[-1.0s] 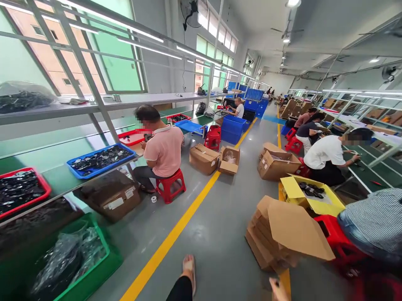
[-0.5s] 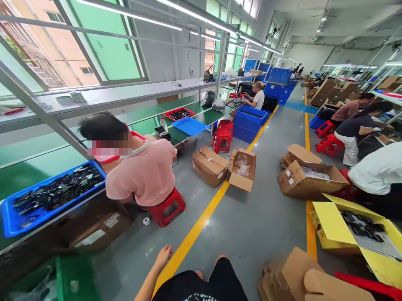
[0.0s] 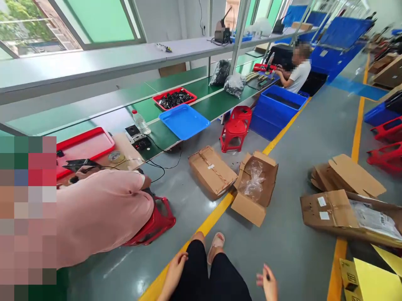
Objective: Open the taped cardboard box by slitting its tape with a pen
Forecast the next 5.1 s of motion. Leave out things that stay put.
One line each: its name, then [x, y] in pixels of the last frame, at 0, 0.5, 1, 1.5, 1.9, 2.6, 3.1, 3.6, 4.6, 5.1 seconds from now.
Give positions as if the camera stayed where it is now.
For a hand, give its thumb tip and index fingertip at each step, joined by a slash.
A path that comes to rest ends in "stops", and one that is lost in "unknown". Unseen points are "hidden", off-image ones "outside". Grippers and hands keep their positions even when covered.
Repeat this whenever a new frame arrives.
black pen: [267, 274] [230, 175] [229, 174] [228, 165] [217, 161] [217, 162] [221, 159] [219, 167] [228, 171] [230, 169]
left hand: [185, 254]/[187, 255] [208, 170]/[208, 167] [209, 164]/[208, 167] [210, 164]/[209, 167] [210, 163]/[208, 166] [210, 163]/[208, 166] [208, 163]/[206, 166] [209, 162]/[208, 164] [216, 167]/[212, 167] [214, 167]/[210, 166]
right hand: [262, 243]/[259, 247] [228, 175]/[228, 174] [227, 173]/[226, 172] [222, 164]/[222, 165] [213, 161]/[214, 162] [212, 163]/[214, 164] [219, 156]/[217, 159] [214, 164]/[214, 167] [225, 167]/[225, 168] [228, 166]/[227, 167]

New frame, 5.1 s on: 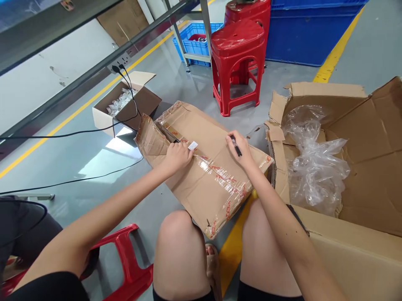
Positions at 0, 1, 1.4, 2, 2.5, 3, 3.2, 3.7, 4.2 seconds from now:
taped cardboard box: [202, 163] [200, 165] [198, 166] [199, 159] [201, 158] [202, 153] [202, 153] [206, 153] [185, 174]
black pen: [236, 146] [235, 143] [237, 144] [291, 153] [271, 213] [262, 204] [272, 207] [264, 214] [280, 224]
left hand: [194, 151]/[184, 150] [197, 170]/[192, 171] [206, 168]/[201, 163] [239, 185]/[228, 185] [236, 182]/[226, 186] [236, 186]/[225, 188] [236, 186]/[225, 189] [235, 185]/[224, 191] [176, 246]/[172, 255]
right hand: [227, 137]/[228, 140] [226, 136]/[226, 139] [227, 136]/[226, 139] [273, 135]/[259, 138] [253, 192]/[254, 204] [251, 187]/[252, 198] [258, 187]/[258, 199] [247, 193]/[251, 205] [258, 198]/[257, 195]

